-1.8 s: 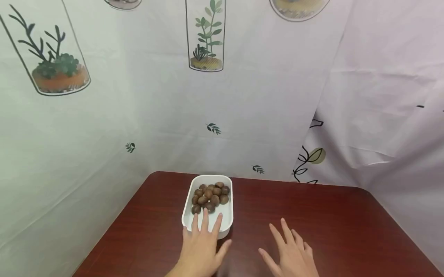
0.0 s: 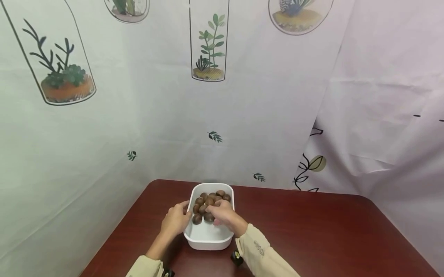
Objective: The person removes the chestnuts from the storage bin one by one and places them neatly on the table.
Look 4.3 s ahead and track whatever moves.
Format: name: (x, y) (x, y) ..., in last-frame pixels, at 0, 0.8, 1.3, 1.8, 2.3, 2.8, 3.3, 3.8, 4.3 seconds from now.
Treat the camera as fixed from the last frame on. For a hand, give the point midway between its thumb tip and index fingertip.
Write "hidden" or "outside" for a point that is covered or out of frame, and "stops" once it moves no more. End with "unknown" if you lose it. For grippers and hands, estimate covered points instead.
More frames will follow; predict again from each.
dark brown chestnut: (209, 218) (207, 218) (207, 219) (211, 210) (234, 201) (249, 209) (254, 216) stops
right hand: (203, 212) (204, 217) (202, 219) (206, 213) (232, 203) (248, 211) (253, 219) (254, 219) (255, 210)

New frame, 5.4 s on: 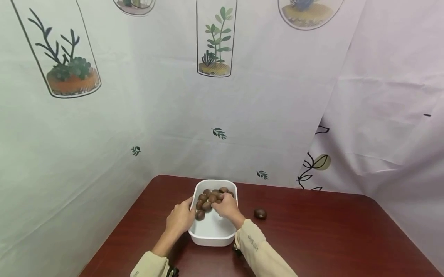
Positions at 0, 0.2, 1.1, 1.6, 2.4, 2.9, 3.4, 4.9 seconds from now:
brown chestnut: hidden hidden (217, 206) (216, 203) (246, 197) (267, 202) (274, 210) hidden
right hand: (210, 206) (212, 206) (213, 206) (213, 205) (246, 197) (269, 203) (277, 212) (254, 201)

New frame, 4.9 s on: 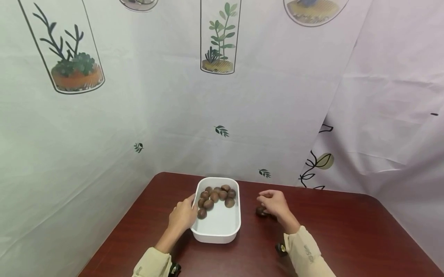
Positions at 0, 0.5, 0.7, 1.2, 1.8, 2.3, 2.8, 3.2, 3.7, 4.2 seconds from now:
brown chestnut: (202, 213) (202, 213) (202, 213) (202, 213) (201, 216) (203, 212) (224, 203) (250, 199) (276, 204) (289, 211)
right hand: (257, 199) (220, 201) (209, 207) (199, 213) (194, 220) (197, 215) (220, 207) (246, 203) (273, 206) (288, 213)

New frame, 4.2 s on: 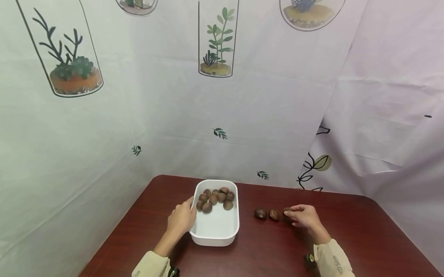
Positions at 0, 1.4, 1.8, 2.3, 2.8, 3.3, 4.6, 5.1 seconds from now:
brown chestnut: (207, 207) (207, 207) (207, 207) (207, 207) (206, 208) (203, 211) (200, 217) (203, 213)
right hand: (286, 214) (265, 205) (233, 200) (208, 206) (203, 210) (202, 213) (194, 219) (197, 214)

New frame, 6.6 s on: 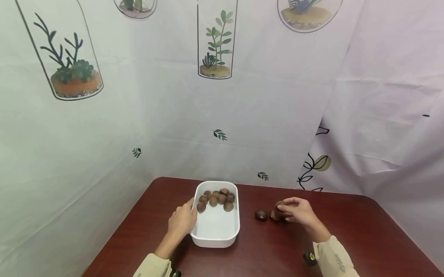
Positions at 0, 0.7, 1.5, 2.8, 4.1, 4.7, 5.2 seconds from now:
brown chestnut: (281, 206) (298, 215) stops
brown chestnut: (228, 206) (228, 206) (228, 206) hidden (210, 210) (202, 216) (202, 217)
right hand: (279, 208) (297, 217) (298, 218) (217, 199) (204, 216) (200, 215) (197, 219)

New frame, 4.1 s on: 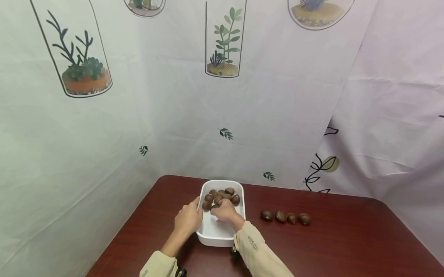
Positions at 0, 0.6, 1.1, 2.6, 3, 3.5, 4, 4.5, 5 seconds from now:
brown chestnut: (216, 209) (208, 214) (207, 216) (246, 210) (262, 220) (266, 227) stops
right hand: (210, 214) (205, 214) (202, 218) (239, 212) (258, 222) (262, 229) (264, 230) (268, 230) (246, 211)

